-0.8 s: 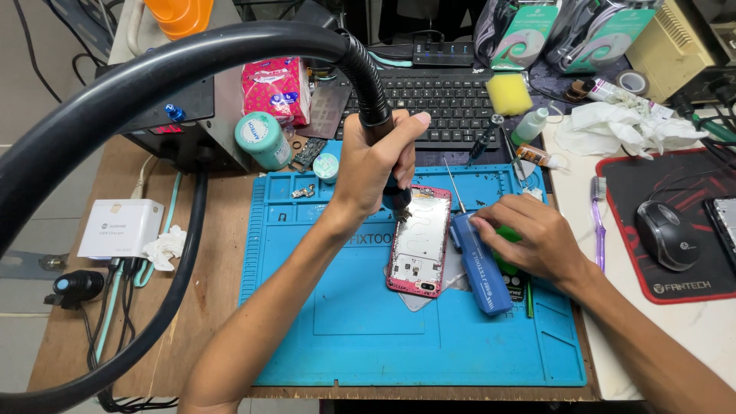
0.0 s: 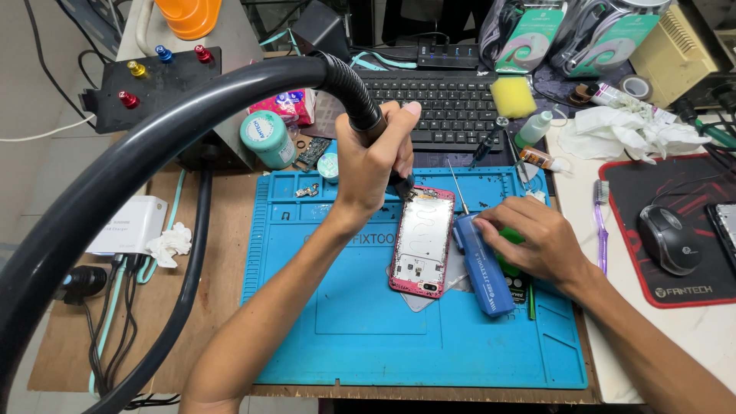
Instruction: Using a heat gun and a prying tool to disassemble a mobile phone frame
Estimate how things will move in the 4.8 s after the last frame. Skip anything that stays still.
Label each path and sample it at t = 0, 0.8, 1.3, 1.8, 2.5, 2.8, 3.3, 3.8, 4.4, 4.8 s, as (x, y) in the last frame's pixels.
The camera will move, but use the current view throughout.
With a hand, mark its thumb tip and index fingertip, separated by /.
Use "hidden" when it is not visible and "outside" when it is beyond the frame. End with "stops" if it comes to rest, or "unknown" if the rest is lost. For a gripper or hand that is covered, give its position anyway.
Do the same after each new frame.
black heat gun with hose: (373, 133) (383, 133) (373, 132) (374, 131) (386, 133) (384, 134) (375, 132) (382, 133) (393, 135) (385, 134)
left hand: (418, 107)/(403, 161) (428, 114)/(407, 165) (420, 110)/(403, 162) (421, 108)/(405, 163) (432, 119)/(408, 166) (430, 117)/(408, 167) (422, 111)/(405, 164) (426, 115)/(406, 168) (442, 123)/(414, 172) (431, 117)/(410, 168)

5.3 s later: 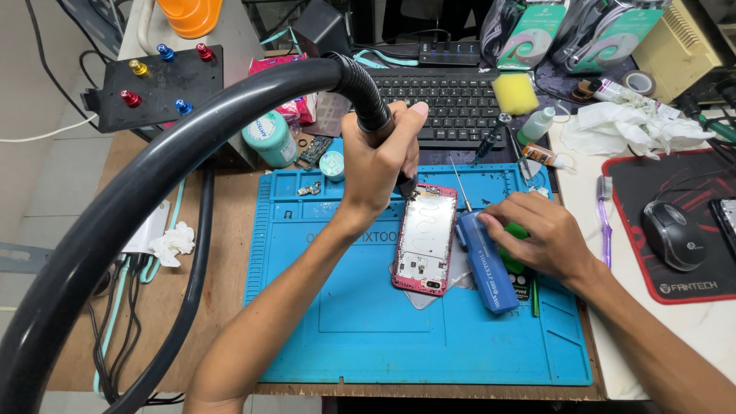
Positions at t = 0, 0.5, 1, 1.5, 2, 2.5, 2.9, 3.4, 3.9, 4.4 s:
black heat gun with hose: (378, 130) (381, 131) (382, 132) (387, 134) (392, 135) (395, 138) (392, 136) (390, 137) stops
left hand: (426, 108)/(410, 163) (427, 111)/(411, 164) (430, 112)/(414, 163) (434, 115)/(415, 169) (439, 118)/(417, 170) (444, 121)/(422, 173) (438, 118)/(420, 170) stops
right hand: (482, 217)/(484, 216) (482, 226)/(483, 213) (532, 230)/(481, 214) (530, 235)/(480, 210) (532, 233)/(480, 209) (534, 233)/(484, 210) (533, 231)/(481, 204) (533, 231)/(481, 204) (535, 229)/(484, 202) (532, 231)/(485, 199)

